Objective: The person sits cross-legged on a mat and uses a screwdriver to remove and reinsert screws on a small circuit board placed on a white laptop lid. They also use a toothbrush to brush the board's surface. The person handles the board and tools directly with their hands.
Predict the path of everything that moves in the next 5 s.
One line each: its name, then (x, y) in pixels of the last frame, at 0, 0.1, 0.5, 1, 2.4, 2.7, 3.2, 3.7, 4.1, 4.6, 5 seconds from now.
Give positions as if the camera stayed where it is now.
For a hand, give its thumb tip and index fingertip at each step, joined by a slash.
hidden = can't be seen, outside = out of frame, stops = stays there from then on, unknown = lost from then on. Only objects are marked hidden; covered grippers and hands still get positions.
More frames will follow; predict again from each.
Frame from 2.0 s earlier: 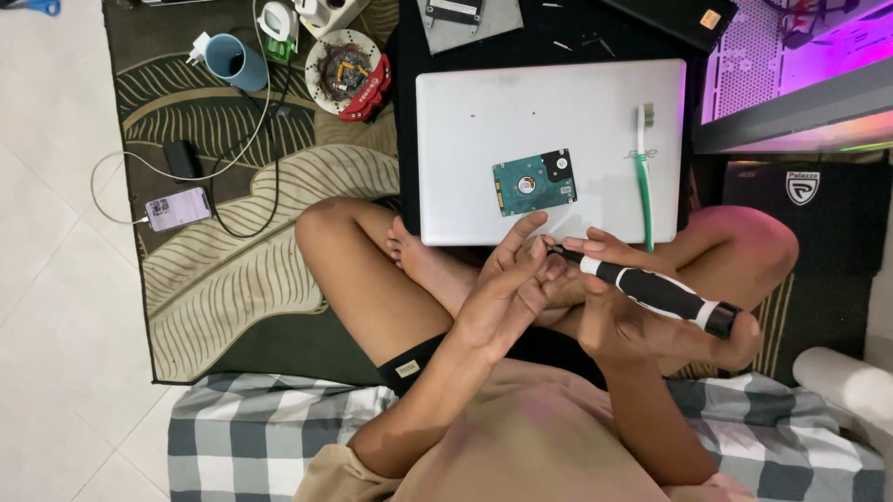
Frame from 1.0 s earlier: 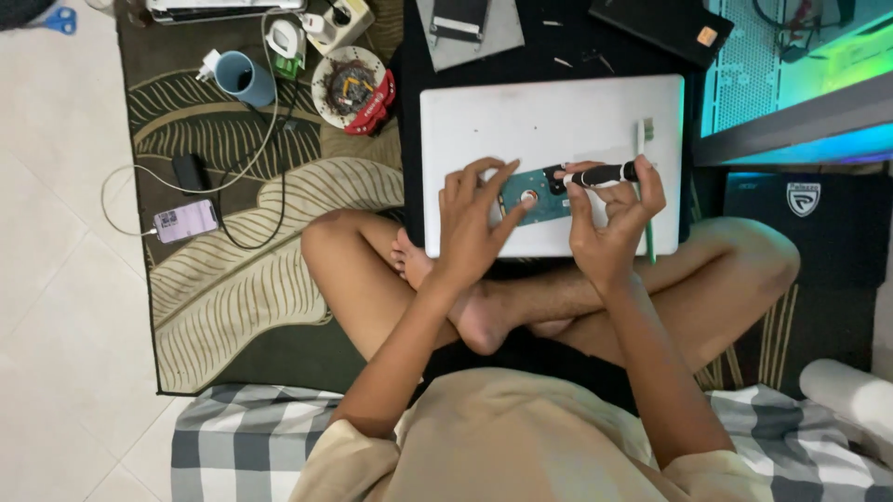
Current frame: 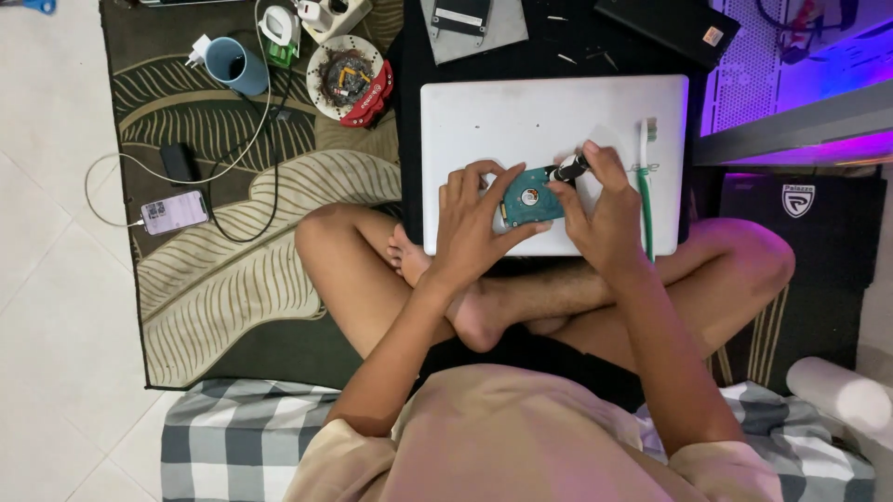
left hand: (544, 228)/(523, 167) (543, 230)/(523, 168) (542, 230)/(523, 170) (542, 230)/(524, 170) (542, 230)/(525, 172) (542, 231)/(525, 172) (543, 230)/(525, 172) (542, 230)/(524, 172) (543, 230)/(524, 172) (542, 229)/(524, 172) (490, 153)/(487, 131)

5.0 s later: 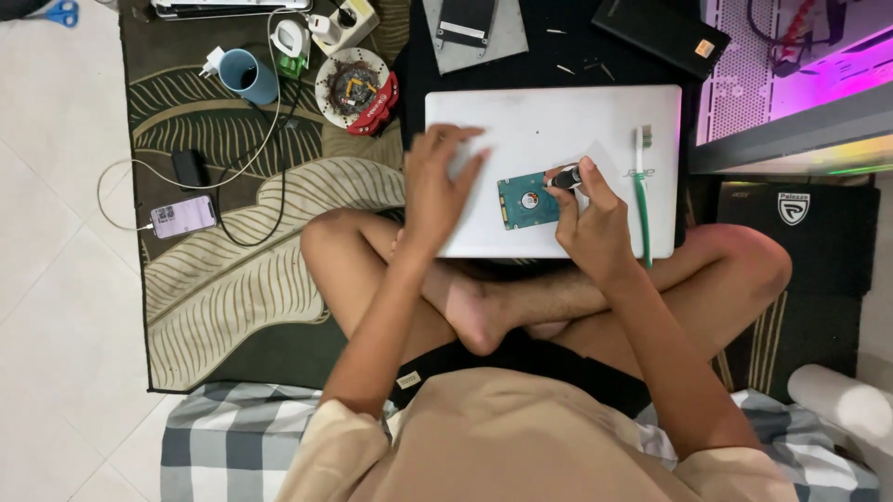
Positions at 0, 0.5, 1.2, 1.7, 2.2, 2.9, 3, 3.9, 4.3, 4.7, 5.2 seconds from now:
black and white screwdriver: (567, 177) (568, 176) (568, 176) (600, 179) (651, 305) (642, 314) (642, 311) (628, 266) (638, 233) (618, 199) (557, 183)
left hand: (490, 156)/(488, 135) (487, 132)/(477, 134) (476, 120)/(472, 122) (494, 200)/(491, 193) (515, 253)/(529, 221) (527, 264)/(529, 229) (528, 266)/(526, 231) (526, 253)/(519, 230) (491, 209)/(502, 204) (501, 201)/(501, 184) (524, 231)/(503, 174)
right hand: (557, 186)/(587, 154) (554, 186)/(585, 152) (558, 188)/(590, 156) (574, 187)/(641, 159) (650, 301)/(676, 311) (731, 351)/(588, 295) (729, 349)/(590, 297) (593, 263)/(636, 268) (600, 229)/(717, 213) (587, 203)/(683, 179) (539, 198)/(587, 161)

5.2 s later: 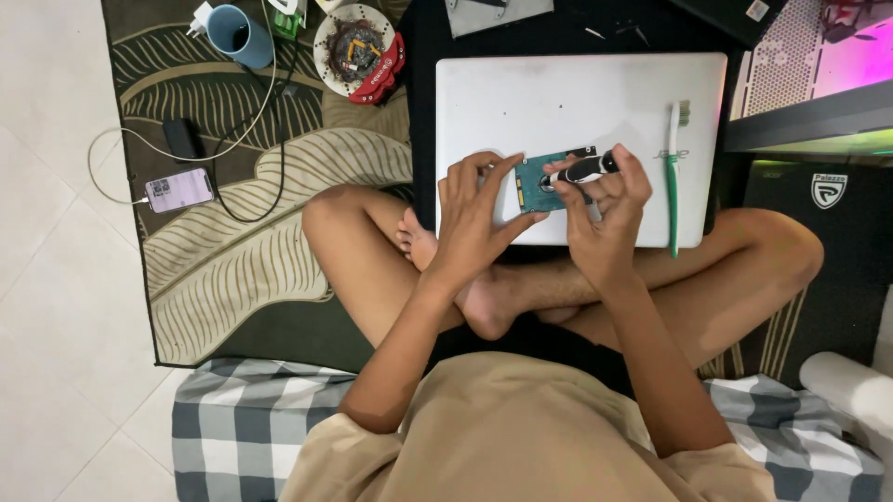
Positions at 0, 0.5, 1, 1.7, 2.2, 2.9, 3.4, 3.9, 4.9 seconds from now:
black and white screwdriver: (583, 169) (566, 174) (561, 179) (560, 174) (567, 176) (553, 179) stops
left hand: (543, 219)/(522, 156) (542, 218)/(522, 158) (542, 219)/(523, 160) (542, 221)/(523, 162) (544, 221)/(524, 162) (543, 222)/(524, 163) (543, 221)/(523, 164) (543, 220)/(524, 162) (522, 203)/(523, 155)
right hand: (562, 183)/(620, 145) (548, 186)/(587, 153) (543, 193)/(572, 157) (540, 189)/(564, 156) (542, 188)/(577, 152) (539, 191)/(554, 157) (542, 190)/(564, 149) (538, 190)/(565, 156) (548, 190)/(569, 159)

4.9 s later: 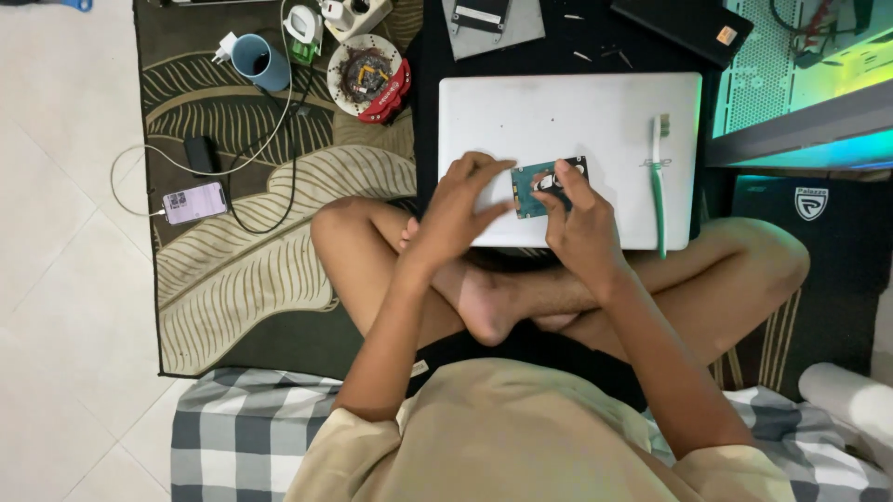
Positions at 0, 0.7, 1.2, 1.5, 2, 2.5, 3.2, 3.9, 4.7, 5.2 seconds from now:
black and white screwdriver: (548, 180) (541, 184) (642, 199) (676, 248) (662, 260) (648, 265) (643, 256) (555, 156) (524, 160) (521, 159)
left hand: (516, 205)/(517, 161) (508, 124)/(497, 128) (502, 133)/(504, 137) (534, 206)/(532, 221) (543, 219)/(555, 232) (544, 217)/(559, 229) (541, 214)/(558, 214) (529, 199)/(507, 172) (526, 202)/(506, 178) (527, 203)/(505, 182)
right hand: (541, 195)/(558, 164) (535, 197)/(547, 169) (604, 200)/(718, 180) (638, 251)/(763, 259) (622, 248)/(742, 284) (669, 281)/(701, 271) (617, 249)/(706, 256) (536, 169)/(580, 127) (514, 174)/(531, 137) (514, 172)/(518, 131)

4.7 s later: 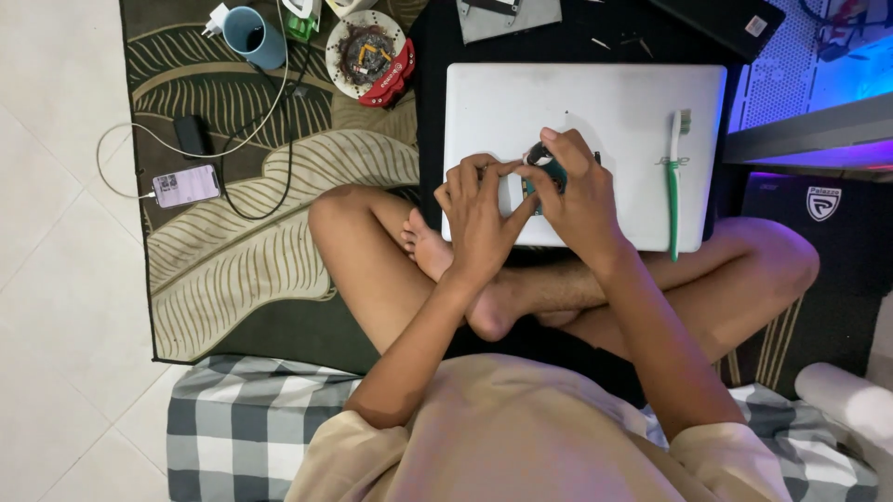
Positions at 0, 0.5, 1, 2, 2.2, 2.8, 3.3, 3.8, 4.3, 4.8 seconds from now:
hard drive with teal circuit board: (555, 184) (557, 185) (560, 184) (557, 185) (558, 185) (561, 185) (570, 186) (552, 188) (525, 208) (544, 257)
black and white screwdriver: (539, 153) (537, 153) (540, 153) (533, 151) (526, 158) (540, 158) (671, 142) (656, 180) stops
green and white toothbrush: (674, 183) (674, 183) (674, 183) (674, 183) (674, 183) (674, 183) (674, 183) (679, 177) (703, 212) (584, 281)
left hand: (539, 198)/(518, 171) (539, 199)/(517, 175) (537, 199)/(518, 173) (540, 197)/(519, 174) (538, 196)/(517, 172) (539, 197)/(522, 164) (551, 195)/(532, 153) (551, 217)/(524, 176) (510, 224)/(499, 221) (504, 261)/(526, 219)
right hand: (527, 168)/(549, 130) (528, 167)/(536, 123) (527, 171)/(541, 130) (531, 167)/(533, 118) (537, 171)/(523, 139) (537, 165)/(544, 134) (637, 167)/(735, 98) (650, 188)/(698, 162) (698, 238)/(711, 240) (599, 317)/(596, 307)

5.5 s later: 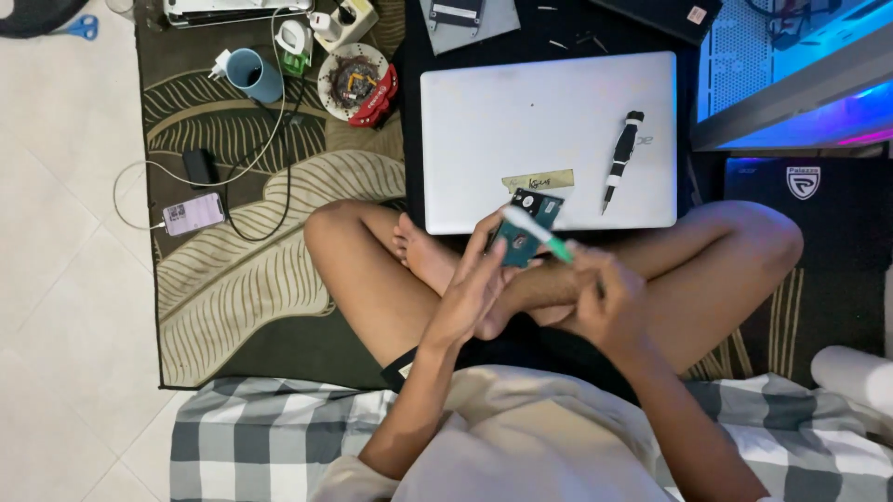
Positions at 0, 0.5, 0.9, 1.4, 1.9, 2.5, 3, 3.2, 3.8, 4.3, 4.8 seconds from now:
hard drive with teal circuit board: (526, 227) (499, 227) (510, 234) (491, 222) (478, 207) (468, 201) (517, 238) (508, 241) (490, 226) (493, 226) (494, 213)
green and white toothbrush: (553, 243) (558, 239) (597, 223) (562, 244) (555, 264) (578, 255) (612, 199) (553, 239) (574, 227) (573, 235) (547, 242)
left hand: (501, 240)/(513, 203) (501, 241)/(507, 203) (503, 249)/(505, 222) (479, 220)/(487, 212) (471, 204)/(486, 206) (477, 207)/(462, 195) (517, 253)/(509, 232) (523, 243)/(494, 214) (503, 233)/(499, 224) (485, 238)/(479, 227) (462, 213)/(465, 193)
right hand: (581, 272)/(570, 264) (585, 276)/(572, 263) (623, 240)/(608, 222) (594, 262)/(585, 247) (592, 271)/(572, 264) (607, 264)/(594, 250) (629, 230)/(632, 219) (578, 265)/(578, 262) (590, 254)/(581, 246) (596, 254)/(586, 243) (578, 277)/(564, 265)

